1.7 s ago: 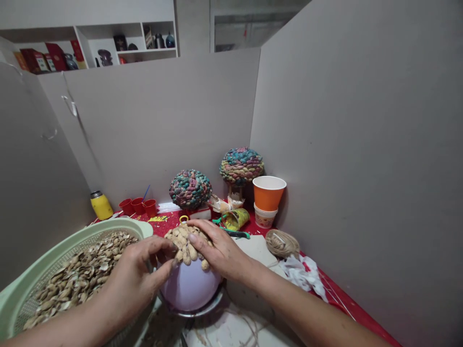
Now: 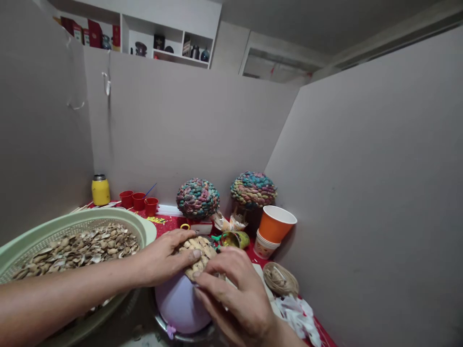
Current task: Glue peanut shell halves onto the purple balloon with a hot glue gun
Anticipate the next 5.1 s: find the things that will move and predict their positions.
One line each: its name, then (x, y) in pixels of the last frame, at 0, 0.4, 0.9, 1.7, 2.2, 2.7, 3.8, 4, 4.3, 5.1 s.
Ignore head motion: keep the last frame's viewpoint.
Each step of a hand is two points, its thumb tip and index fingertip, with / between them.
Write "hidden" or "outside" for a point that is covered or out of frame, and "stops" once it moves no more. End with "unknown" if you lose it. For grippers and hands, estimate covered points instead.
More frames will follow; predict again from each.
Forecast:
left hand: (199, 253)/(199, 234) (197, 255)/(202, 236) (197, 256)/(200, 236) (199, 253)/(201, 238) (198, 244)/(199, 234) (200, 274)/(199, 234) (195, 270)/(193, 233) (196, 276)/(193, 233) (197, 275)/(196, 236) (200, 274)/(200, 236)
right hand: (210, 282)/(198, 279) (205, 284)/(192, 282) (204, 289)/(193, 288) (207, 288)/(192, 282) (214, 268)/(208, 253) (208, 250)/(196, 230) stops

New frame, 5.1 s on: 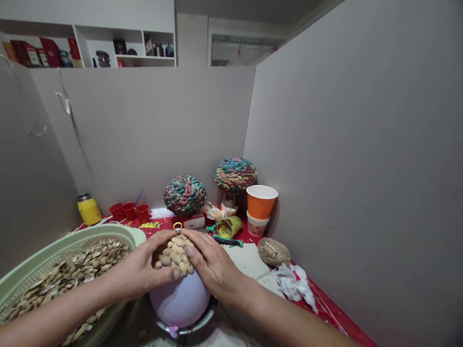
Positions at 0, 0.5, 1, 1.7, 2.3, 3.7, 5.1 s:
left hand: (184, 271)/(184, 234) (182, 272)/(183, 235) (179, 270)/(184, 234) (177, 267)/(179, 234) (179, 265)/(181, 235) stops
right hand: (187, 249)/(179, 232) (187, 249)/(179, 232) (187, 249)/(178, 232) (184, 276)/(178, 232) stops

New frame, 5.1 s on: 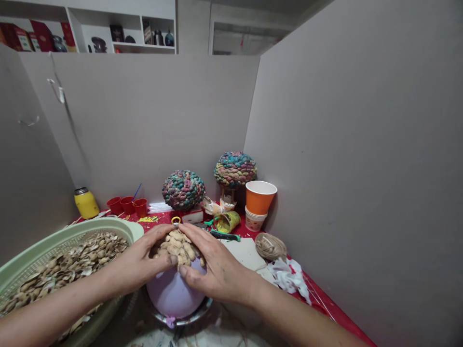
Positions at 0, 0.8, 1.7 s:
left hand: (176, 257)/(178, 229) (173, 236)/(179, 227) (169, 254)/(176, 236)
right hand: (183, 270)/(177, 226) (183, 271)/(178, 225) (192, 234)/(179, 224)

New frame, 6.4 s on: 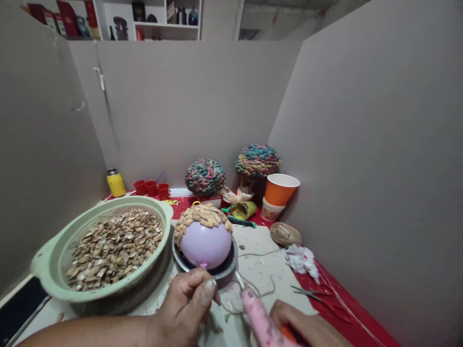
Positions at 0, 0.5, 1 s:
pink hot glue gun: hidden (255, 285) (261, 294)
left hand: (210, 280)/(212, 308) (227, 287)/(220, 309) (231, 295)/(232, 320)

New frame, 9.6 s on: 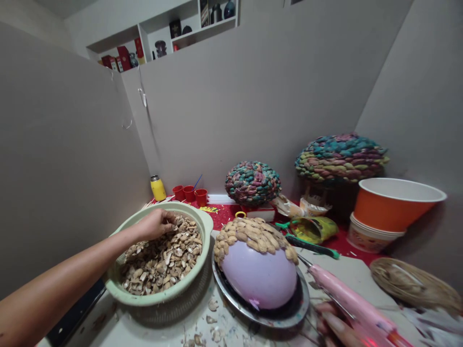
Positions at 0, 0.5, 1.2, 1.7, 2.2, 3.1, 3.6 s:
peanut shell half: hidden hidden (258, 307) outside outside outside outside
left hand: (179, 228)/(179, 224) (179, 225)/(178, 228) (265, 309)/(256, 309) outside outside outside outside

